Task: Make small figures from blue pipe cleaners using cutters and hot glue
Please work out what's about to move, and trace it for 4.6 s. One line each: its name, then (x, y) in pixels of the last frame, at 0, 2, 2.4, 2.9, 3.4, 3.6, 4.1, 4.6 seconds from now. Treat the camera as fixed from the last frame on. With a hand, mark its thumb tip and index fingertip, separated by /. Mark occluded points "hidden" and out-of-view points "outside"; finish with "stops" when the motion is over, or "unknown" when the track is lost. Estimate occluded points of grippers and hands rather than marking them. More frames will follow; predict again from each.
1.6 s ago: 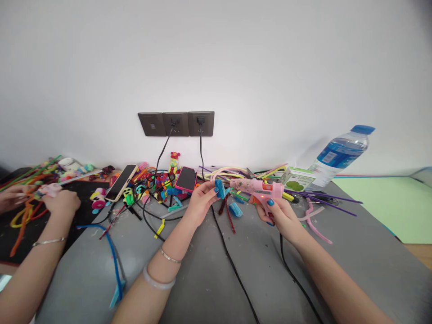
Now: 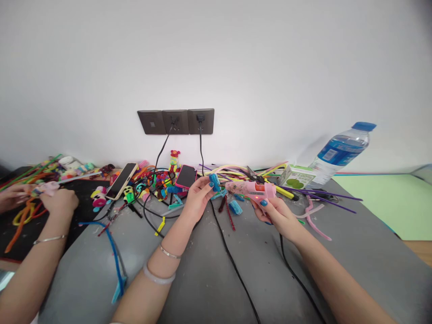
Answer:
pink hot glue gun: (257, 191) (350, 234) (354, 239) stops
short thin blue pipe cleaner piece: (239, 197) (239, 197) (239, 197) (235, 190) (232, 184) (231, 178) (233, 179) (236, 175)
right hand: (260, 199)/(259, 214) (354, 243)/(373, 252) (248, 198)/(246, 200) (221, 194)/(220, 195) (231, 187)/(230, 186) (232, 183)/(233, 183) (239, 179)/(238, 178) (244, 176)/(243, 177)

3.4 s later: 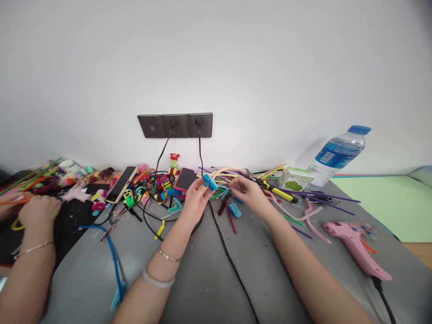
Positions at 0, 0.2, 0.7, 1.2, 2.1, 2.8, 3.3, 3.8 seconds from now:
folded blue pipe cleaner figure: (210, 183) (213, 184) (216, 186) (218, 187) (221, 187) (221, 189) (222, 189) (224, 191)
short thin blue pipe cleaner piece: (232, 187) (230, 181) (232, 182) (235, 178) (232, 187) (226, 191) (225, 191) hidden
left hand: (209, 183)/(206, 180) (211, 185)/(208, 182) (214, 187)/(210, 183) (217, 189)/(212, 185) (220, 191)/(215, 186) (220, 192)/(216, 186) (220, 191)/(216, 185) (224, 196)/(220, 189)
right hand: (231, 190)/(229, 189) (231, 186)/(232, 186) (238, 182)/(238, 181) (243, 179)/(243, 180) (235, 184)/(235, 187) (231, 188)/(230, 190) (233, 187)/(232, 187) (225, 192)/(224, 179)

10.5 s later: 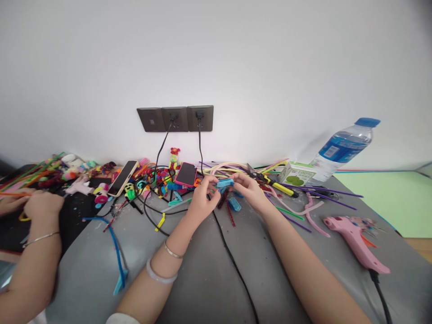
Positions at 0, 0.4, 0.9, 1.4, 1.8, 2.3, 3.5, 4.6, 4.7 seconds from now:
left hand: (218, 192)/(218, 184) (220, 187)/(217, 182) (220, 185)/(218, 182) (219, 184)/(216, 181) (217, 182)/(216, 180) (218, 183)/(217, 181) (226, 195)/(221, 187) stops
right hand: (229, 184)/(230, 182) (227, 186)/(228, 182) (226, 186)/(227, 183) (225, 187)/(227, 185) (223, 192)/(226, 188) (223, 191)/(221, 191) (222, 197)/(223, 193) (222, 194)/(222, 191) (223, 193)/(222, 191)

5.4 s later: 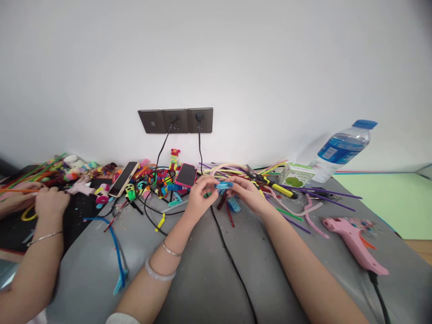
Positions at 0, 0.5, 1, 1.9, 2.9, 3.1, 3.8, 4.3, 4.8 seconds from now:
left hand: (218, 190)/(220, 185) (218, 193)/(220, 191) (215, 191)/(216, 190) (212, 191)/(215, 189) (206, 181)/(209, 181) (208, 181)/(209, 182) (205, 178)/(206, 190) (219, 188)/(215, 177) (218, 185)/(215, 180)

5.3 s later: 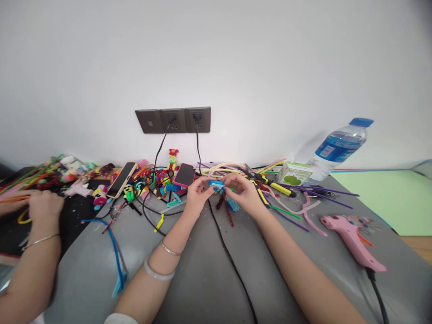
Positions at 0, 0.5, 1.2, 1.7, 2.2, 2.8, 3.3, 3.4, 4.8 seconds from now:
folded blue pipe cleaner figure: (217, 184) (216, 183) (222, 178) (224, 176) (224, 177) (217, 187) (218, 185) stops
left hand: (217, 186)/(214, 180) (221, 191)/(217, 178) (212, 184)/(213, 182) (217, 188)/(211, 193) (206, 178)/(209, 190) (219, 187)/(218, 179) (216, 184)/(217, 173) (213, 183)/(217, 173) (219, 188)/(216, 180)

